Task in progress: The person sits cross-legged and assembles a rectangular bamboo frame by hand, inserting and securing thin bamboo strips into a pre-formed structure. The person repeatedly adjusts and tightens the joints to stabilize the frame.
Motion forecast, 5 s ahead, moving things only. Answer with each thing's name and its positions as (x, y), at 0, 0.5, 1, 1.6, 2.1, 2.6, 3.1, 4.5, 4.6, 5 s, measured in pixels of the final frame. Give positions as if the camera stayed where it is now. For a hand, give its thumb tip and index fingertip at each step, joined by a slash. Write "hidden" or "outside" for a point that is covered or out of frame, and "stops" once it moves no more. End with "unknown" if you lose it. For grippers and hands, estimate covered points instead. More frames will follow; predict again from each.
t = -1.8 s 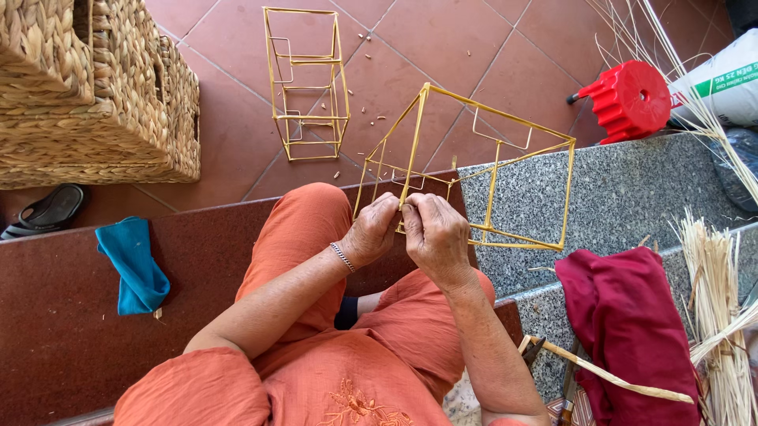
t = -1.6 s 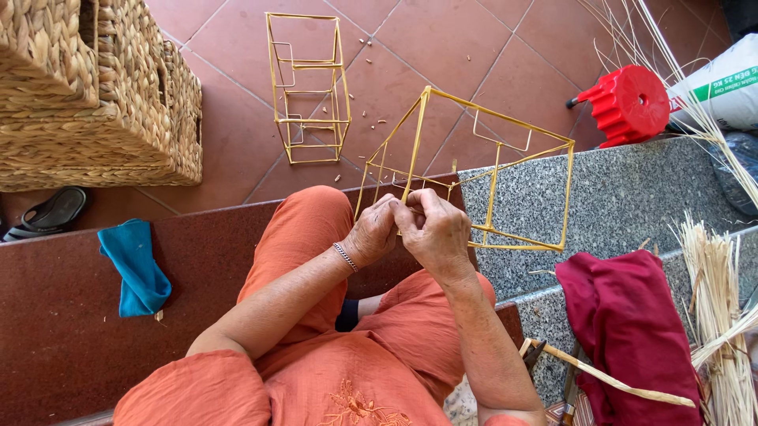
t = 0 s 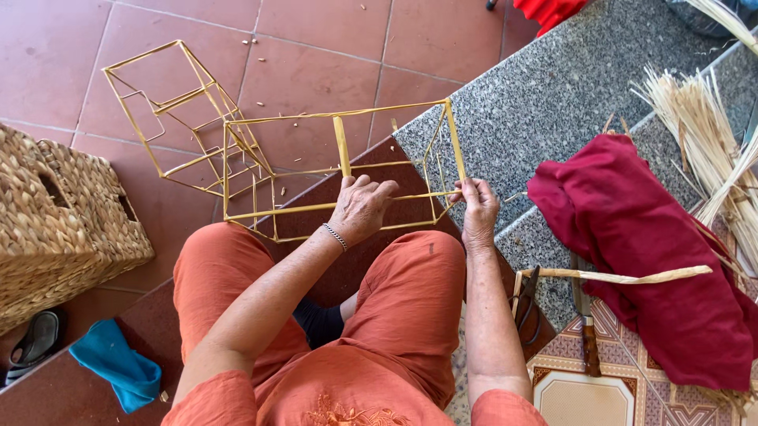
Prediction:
yellow rectangular bamboo frame: (341, 172) (346, 176) (355, 179) (355, 179) (355, 178) stops
left hand: (391, 197)/(393, 194) (411, 215)/(400, 215) (417, 223)/(405, 222) (411, 227)/(402, 228) (417, 222)/(402, 223) (416, 218)/(399, 222) (418, 215)/(401, 218) (363, 222)/(361, 221) stops
right hand: (468, 172)/(459, 177) (463, 181)/(462, 185) (460, 152)/(462, 161) (452, 131)/(461, 137) (454, 138)/(457, 143) (461, 197)/(461, 191) (462, 189)/(475, 204) (368, 223)/(372, 219) (370, 222)/(373, 218) (368, 214)/(369, 214)

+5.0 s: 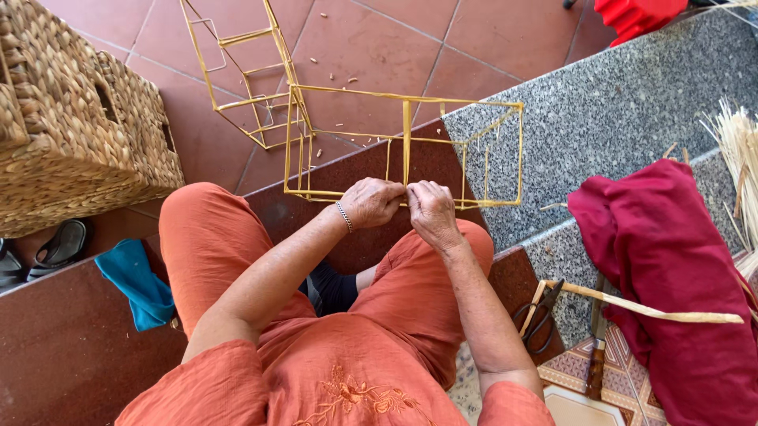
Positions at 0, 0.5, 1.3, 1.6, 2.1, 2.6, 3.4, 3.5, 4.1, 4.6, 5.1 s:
yellow rectangular bamboo frame: (404, 147) (412, 151) (413, 151) (407, 151) (406, 152) (406, 149) (411, 147) (413, 148) (416, 147) (412, 145) (423, 130)
left hand: (403, 198)/(404, 196) (413, 204)/(405, 206) (422, 205)/(409, 207) (418, 199)/(408, 196) (417, 196)/(405, 192) (389, 163)/(391, 148) (358, 195)/(341, 198) (349, 198)/(341, 196) (287, 151)/(305, 149) (299, 149)/(298, 150) (319, 117)/(302, 84)
right hand: (407, 191)/(408, 191) (408, 145)/(409, 157) (411, 96)/(417, 117) (397, 102)/(395, 122) (402, 169)/(408, 175) (398, 194)/(400, 191) (402, 195)/(406, 195) (403, 196)/(406, 196) (411, 196)/(414, 196) (407, 194)/(410, 194) (438, 139)/(444, 138)

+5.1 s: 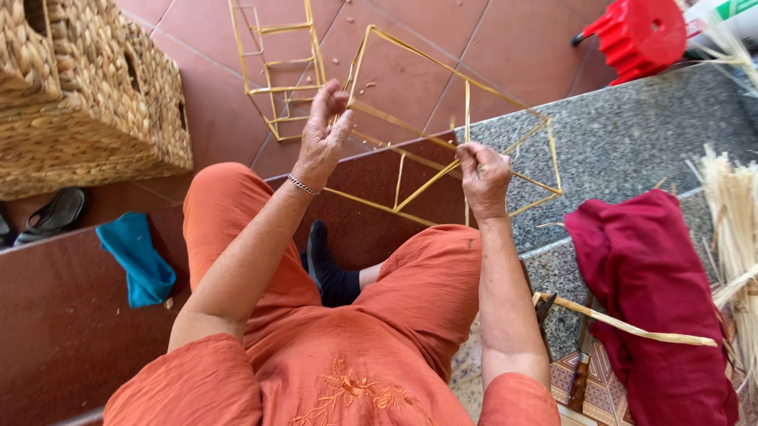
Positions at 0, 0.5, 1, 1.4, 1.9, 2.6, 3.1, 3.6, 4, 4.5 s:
yellow rectangular bamboo frame: (444, 136) (478, 87) (429, 121) (419, 130) (407, 124) (405, 126) (410, 122) (407, 123) (412, 124) (414, 124)
left hand: (352, 111)/(339, 77) (371, 122)/(340, 84) (335, 127)/(339, 129) (319, 157)/(312, 153) (442, 186)/(451, 167) (461, 164)/(457, 168) (440, 170)/(450, 161) (382, 148)/(377, 146) (377, 154)/(378, 147) (369, 153)/(355, 139)
right hand: (458, 146)/(464, 146) (548, 133)/(544, 133) (494, 158)/(491, 155) (473, 176)/(481, 167) (467, 170)/(472, 164) (468, 167)/(473, 164) (462, 167)/(466, 162) stops

